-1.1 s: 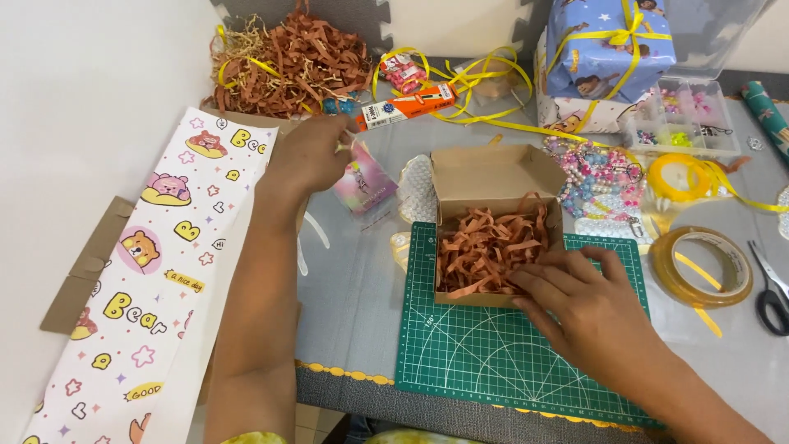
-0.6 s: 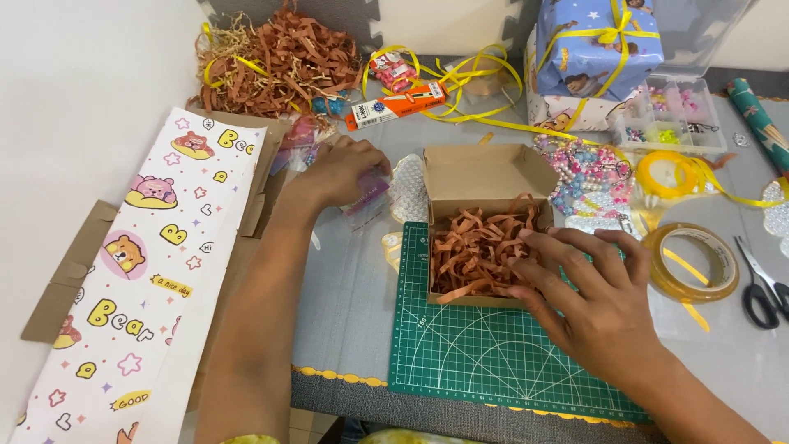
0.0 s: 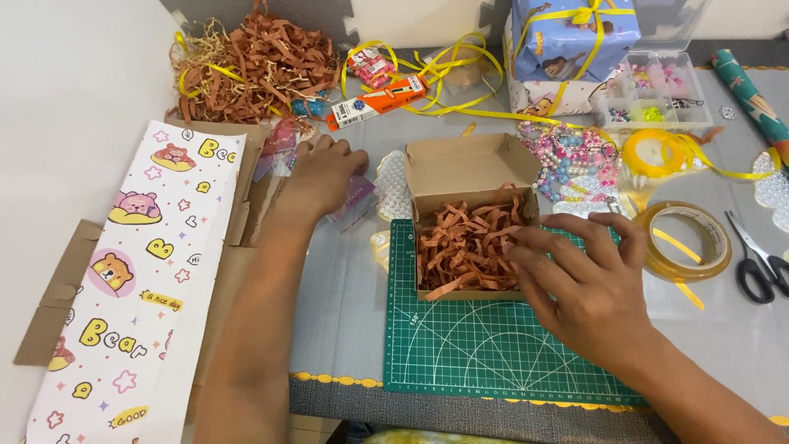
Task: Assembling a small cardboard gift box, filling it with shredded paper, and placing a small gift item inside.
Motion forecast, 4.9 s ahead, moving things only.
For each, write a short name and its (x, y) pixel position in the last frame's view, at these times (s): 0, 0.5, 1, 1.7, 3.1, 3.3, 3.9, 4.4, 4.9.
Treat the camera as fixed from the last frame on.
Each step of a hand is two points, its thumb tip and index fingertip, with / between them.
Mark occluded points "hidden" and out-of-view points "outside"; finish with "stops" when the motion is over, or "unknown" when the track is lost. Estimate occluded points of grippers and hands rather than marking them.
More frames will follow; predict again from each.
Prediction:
pink packaged beaded keychain: (353, 200) (365, 196) (346, 183) (477, 309) (513, 309) (525, 284) (578, 228) (690, 198) (617, 217)
left hand: (332, 182)/(360, 174) (362, 187)/(381, 188) (352, 170)/(365, 173) (465, 255)/(419, 208) (493, 250)/(495, 242) (492, 250)/(500, 234) (461, 311)/(426, 293) (444, 260)/(439, 268) (493, 282)/(521, 256)
right hand: (515, 256)/(512, 251) (511, 263)/(504, 255) (506, 269)/(503, 263) (496, 358)/(498, 280) (573, 256)/(552, 240) (555, 242)/(574, 212) (614, 172)/(616, 162) (737, 138)/(748, 132) (654, 163)/(659, 153)

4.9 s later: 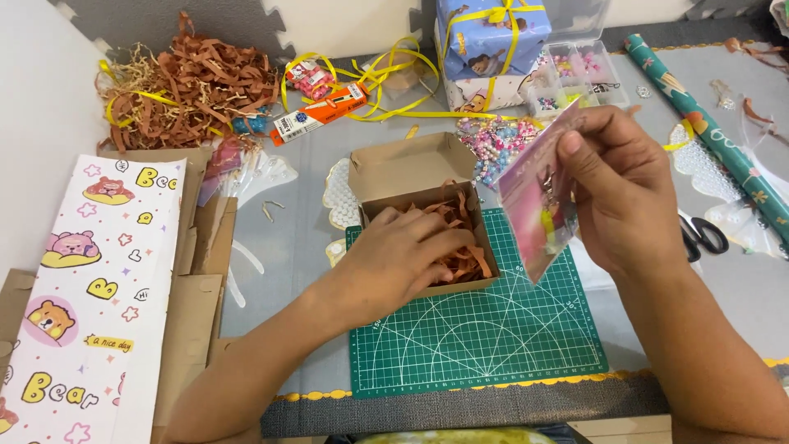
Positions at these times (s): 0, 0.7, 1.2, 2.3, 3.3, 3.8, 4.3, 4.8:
pink packaged beaded keychain: (540, 195) (533, 205) (511, 207) (410, 252) (408, 241) (416, 243) (418, 244) (434, 245)
left hand: (445, 273)/(467, 244) (438, 194)/(438, 172) (436, 211)/(430, 213) (364, 224)/(357, 197) (343, 240)/(353, 198) (360, 227)/(335, 131) (377, 177)/(313, 102) (353, 189)/(317, 108)
right hand: (566, 141)/(569, 132) (560, 149)/(558, 143) (532, 153)/(528, 155) (383, 221)/(374, 215) (426, 201)/(419, 190) (450, 291)/(445, 245) (449, 285)/(447, 254) (507, 209)/(510, 174)

